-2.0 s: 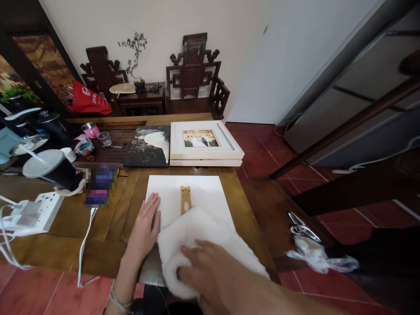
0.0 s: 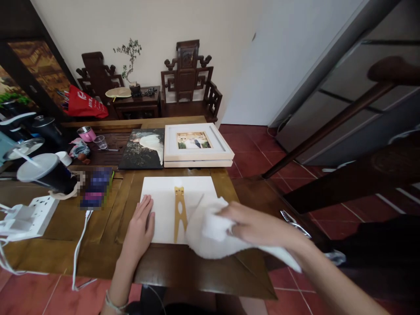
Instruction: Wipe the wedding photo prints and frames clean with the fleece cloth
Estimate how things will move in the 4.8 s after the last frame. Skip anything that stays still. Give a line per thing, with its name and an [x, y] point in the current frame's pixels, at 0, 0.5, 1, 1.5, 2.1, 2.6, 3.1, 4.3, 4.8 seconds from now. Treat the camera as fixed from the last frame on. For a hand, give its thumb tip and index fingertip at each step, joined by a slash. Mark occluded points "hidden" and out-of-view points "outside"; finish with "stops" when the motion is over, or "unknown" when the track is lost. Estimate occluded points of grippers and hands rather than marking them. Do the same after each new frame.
white fleece cloth: [217, 229] [212, 185] [212, 195] [212, 193] [206, 179] [223, 238] [207, 206] [189, 195] [185, 231]
left hand: [153, 214]/[155, 199] [153, 214]/[156, 198] [153, 214]/[155, 198] [153, 214]/[156, 198] [153, 215]/[155, 199] [153, 214]/[156, 198] [154, 214]/[156, 198] [153, 214]/[156, 198] [147, 210]/[148, 193]
right hand: [240, 240]/[225, 246] [225, 200]/[213, 204] [223, 218]/[211, 222] [212, 220]/[197, 214] [210, 195]/[197, 190] [257, 290]/[221, 281] [199, 235]/[184, 226] [177, 221]/[166, 213] [173, 278]/[164, 271]

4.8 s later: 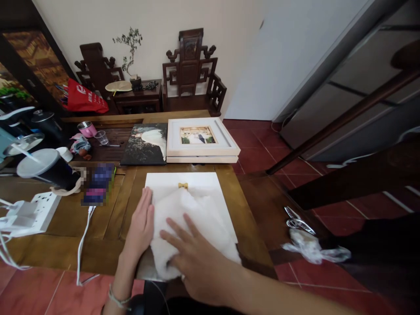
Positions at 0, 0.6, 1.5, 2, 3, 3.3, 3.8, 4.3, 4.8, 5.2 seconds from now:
white fleece cloth: [190, 227] [236, 247] [186, 190] [194, 177] [216, 179] [239, 240] [217, 182] [224, 209] [215, 222] [209, 200]
left hand: [151, 206]/[151, 189] [157, 210]/[158, 194] stops
right hand: [179, 275]/[169, 268] [260, 298]/[228, 294] [174, 213]/[165, 206] [186, 186]/[177, 186] [219, 187]/[207, 189] [269, 281]/[235, 277] [214, 202]/[201, 200] [244, 238]/[220, 237] [211, 257]/[191, 248] [198, 226]/[181, 215]

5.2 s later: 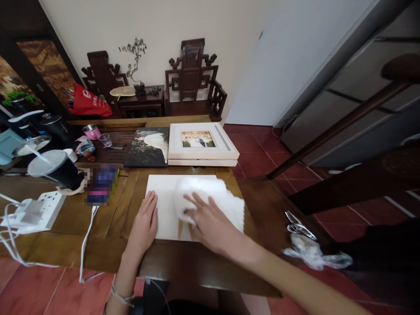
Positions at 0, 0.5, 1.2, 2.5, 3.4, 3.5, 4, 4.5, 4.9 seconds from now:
white fleece cloth: [209, 201] [204, 240] [177, 208] [224, 213] [230, 239] [227, 232] [203, 211] [199, 188] [199, 242]
left hand: [157, 209]/[160, 194] [157, 209]/[160, 195] [142, 208]/[148, 188] [160, 211]/[162, 195] stops
right hand: [198, 225]/[182, 215] [183, 283]/[177, 270] [166, 245]/[159, 239] [227, 237]/[209, 234] [261, 282]/[230, 283] [260, 270]/[229, 271] [193, 237]/[178, 229] [189, 208]/[179, 201] [188, 293]/[178, 279]

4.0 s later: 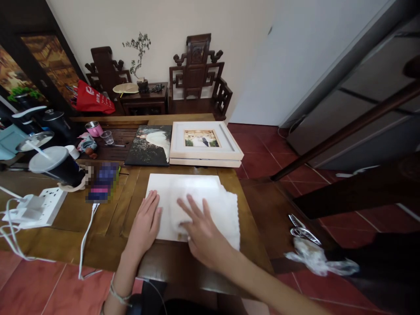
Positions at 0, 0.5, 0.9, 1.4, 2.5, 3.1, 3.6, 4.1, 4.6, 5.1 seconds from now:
white fleece cloth: [204, 213] [201, 189] [200, 243] [191, 188] [180, 177] [232, 227] [221, 192] [221, 197] [206, 239] [192, 188]
right hand: [194, 239]/[178, 229] [190, 209]/[180, 201] [186, 296]/[177, 280] [172, 207]/[167, 201] [171, 189]/[163, 189] [255, 266]/[231, 267] [218, 214]/[206, 212] [230, 218]/[215, 216] [201, 285]/[183, 278] [180, 207]/[174, 200]

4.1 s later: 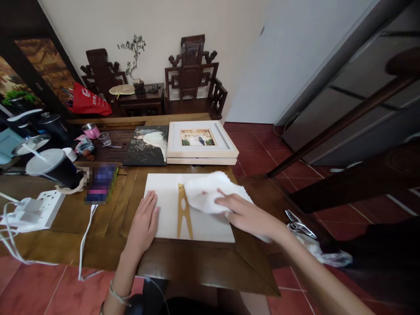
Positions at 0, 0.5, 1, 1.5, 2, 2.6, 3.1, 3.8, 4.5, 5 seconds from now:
white fleece cloth: [217, 194] [203, 235] [189, 187] [198, 214] [177, 217] [167, 178] [218, 183] [216, 188] [216, 182] [222, 219]
right hand: [226, 214]/[211, 213] [199, 280]/[181, 274] [178, 206]/[171, 199] [187, 243]/[173, 236] [171, 255]/[161, 250] [155, 188]/[151, 193] [216, 193]/[211, 199] [211, 211]/[202, 212] [207, 198]/[198, 198] [241, 254]/[219, 255]

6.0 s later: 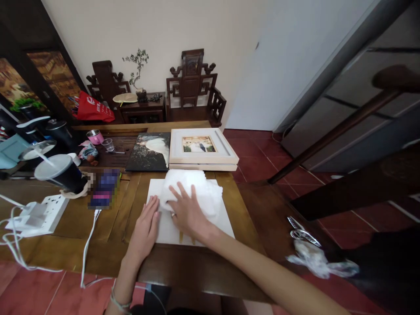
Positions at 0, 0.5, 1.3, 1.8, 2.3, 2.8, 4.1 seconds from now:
white fleece cloth: [190, 194] [192, 199] [220, 189] [216, 193] [211, 234] [190, 195] [193, 198]
right hand: [173, 214]/[168, 206] [189, 220]/[178, 219] [218, 207]/[210, 209] [212, 202]/[207, 208] [212, 278]/[194, 273] [171, 220]/[167, 211] [183, 214]/[179, 216]

